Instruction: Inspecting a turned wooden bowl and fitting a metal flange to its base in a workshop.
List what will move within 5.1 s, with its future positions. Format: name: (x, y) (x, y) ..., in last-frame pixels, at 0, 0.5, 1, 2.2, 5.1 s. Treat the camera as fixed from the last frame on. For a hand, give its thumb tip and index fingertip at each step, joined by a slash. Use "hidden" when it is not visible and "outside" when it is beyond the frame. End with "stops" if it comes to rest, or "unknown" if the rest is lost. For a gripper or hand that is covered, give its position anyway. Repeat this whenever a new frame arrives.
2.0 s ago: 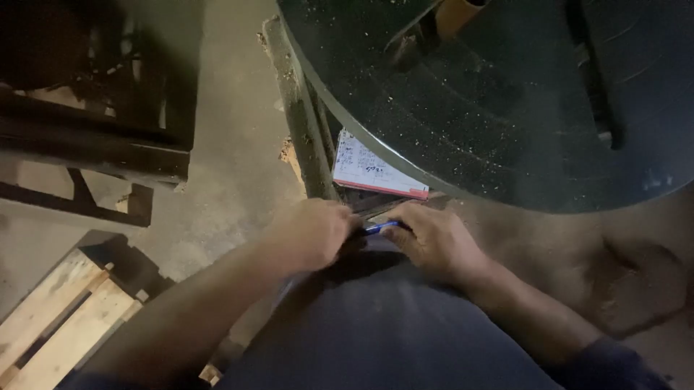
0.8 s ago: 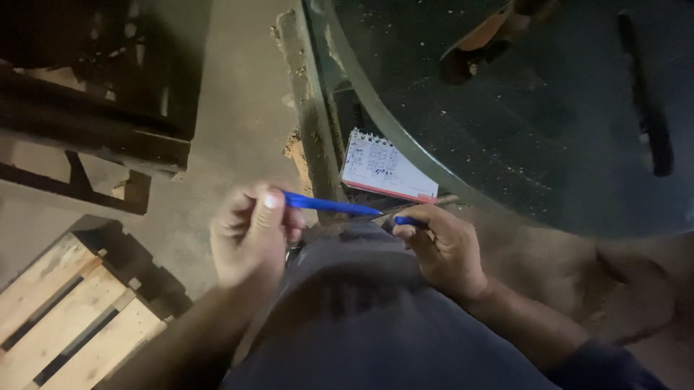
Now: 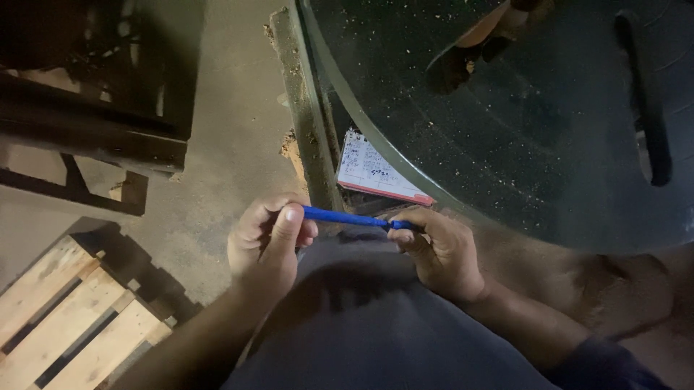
blue pen: (342, 218) (352, 228) (370, 207) (364, 133) hidden
left hand: (295, 206)/(308, 207) (308, 220)/(323, 216) (338, 205)/(345, 193) (324, 166)/(319, 156) unknown
right hand: (399, 228)/(391, 218) (389, 232)/(385, 223) (409, 219)/(399, 210) (395, 196)/(392, 164) unknown

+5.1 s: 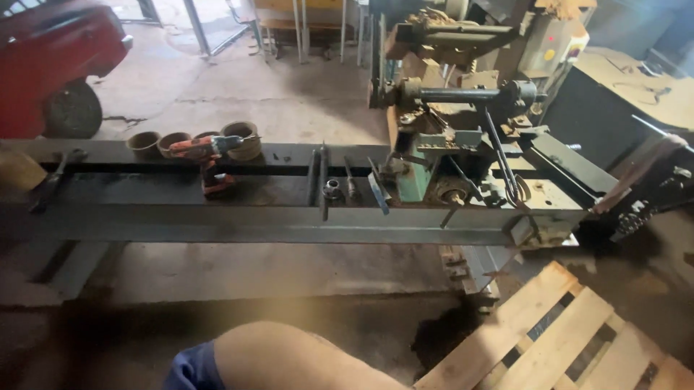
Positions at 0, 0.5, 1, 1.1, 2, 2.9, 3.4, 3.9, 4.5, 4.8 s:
turned wooden bowl with two dark rings: (242, 141) (242, 141) (242, 141) (242, 141) (242, 141) (242, 141) (242, 141) (242, 141) (290, 101) (309, 137)

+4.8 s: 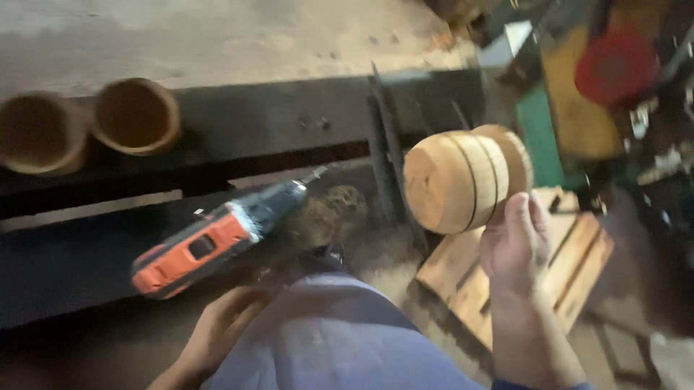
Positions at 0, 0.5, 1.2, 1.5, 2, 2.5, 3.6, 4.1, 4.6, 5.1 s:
turned wooden bowl with two dark rings: (466, 179) (457, 267) (441, 261) (432, 269) (428, 274) (434, 282) (451, 286) (432, 269) (428, 271) (422, 272)
left hand: (261, 305)/(272, 295) (427, 306)/(410, 240) (511, 357)/(535, 316) (461, 333)/(477, 268) (403, 254)/(411, 229) (442, 255)/(459, 248) (475, 264)/(493, 250) (434, 228)/(465, 234) (414, 231)/(442, 237) (405, 232)/(432, 241)
right hand: (524, 195)/(506, 171) (526, 253)/(482, 247) (495, 255)/(474, 269) (478, 252)/(454, 261) (462, 235)/(437, 233) (499, 247)/(468, 226) (504, 245)/(510, 214) (488, 341)/(503, 244) (481, 339)/(512, 247) (470, 339)/(500, 248)

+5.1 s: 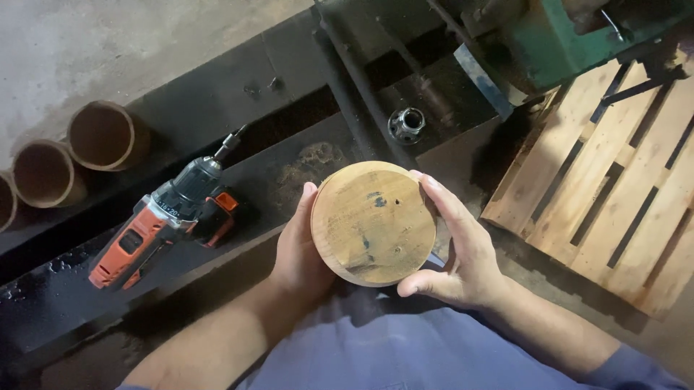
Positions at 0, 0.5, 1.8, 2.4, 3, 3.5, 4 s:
turned wooden bowl with two dark rings: (373, 223) (373, 219) (382, 211) (383, 213) (385, 219) (374, 223) (369, 231)
left hand: (307, 185)/(360, 187) (311, 188)/(349, 182) (353, 211)/(368, 199) (372, 228)/(371, 222) (384, 284)/(391, 267) (373, 284)/(382, 258) (368, 288)/(380, 253)
right hand: (397, 294)/(426, 177) (406, 285)/(427, 175) (433, 183)/(384, 184) (433, 191)/(398, 169) (433, 212)/(402, 182) (429, 232)/(394, 185) (427, 253)/(405, 175)

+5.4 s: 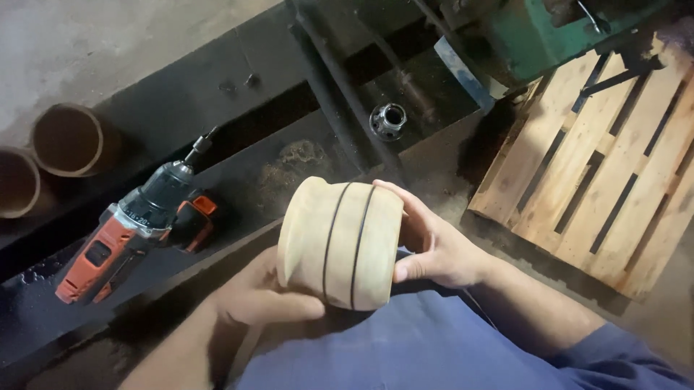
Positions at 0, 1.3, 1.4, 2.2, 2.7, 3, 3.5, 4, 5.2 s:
turned wooden bowl with two dark rings: (340, 244) (348, 232) (348, 230) (349, 250) (342, 250) (342, 238) (343, 227) (347, 227) (354, 223)
left hand: (322, 316)/(382, 261) (339, 275)/(333, 251) (339, 263)/(334, 246) (278, 202)/(341, 206) (274, 211)/(317, 192) (273, 223)/(300, 194) (275, 216)/(298, 187) (279, 217)/(297, 183) (290, 217)/(306, 190)
right hand: (397, 275)/(376, 184) (398, 276)/(394, 175) (394, 275)/(396, 174) (409, 212)/(384, 182) (395, 209)/(366, 193) (389, 202)/(361, 185) (394, 193)/(367, 181) (398, 192)/(373, 180) (401, 197)/(374, 206)

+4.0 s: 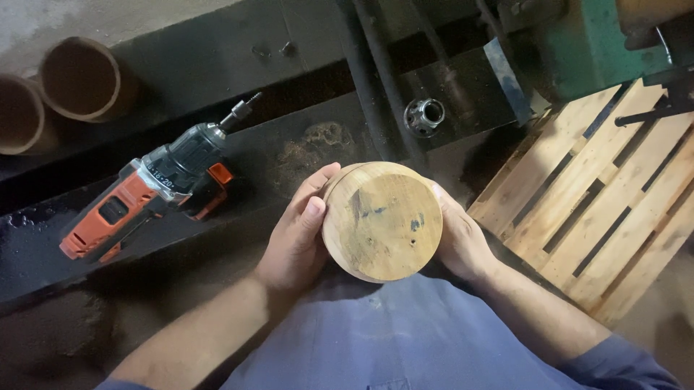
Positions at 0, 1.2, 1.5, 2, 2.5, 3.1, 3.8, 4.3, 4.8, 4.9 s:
turned wooden bowl with two dark rings: (382, 222) (387, 218) (392, 217) (387, 226) (403, 234) (399, 221) (400, 211) (399, 271) outside outside
left hand: (321, 202)/(335, 168) (330, 203)/(342, 176) (340, 203)/(347, 174) (347, 180)/(364, 171) (374, 176)/(391, 170) (350, 175)/(367, 169) (356, 194)/(359, 168) (372, 342)/(366, 219) outside/(615, 304) outside/(679, 324)
right hand: (438, 193)/(410, 176) (438, 199)/(406, 203) (441, 206)/(414, 211) (431, 224)/(398, 207) (470, 229)/(414, 174) (465, 219)/(421, 173) (464, 217)/(424, 175) (455, 297)/(433, 242) outside/(666, 337) outside

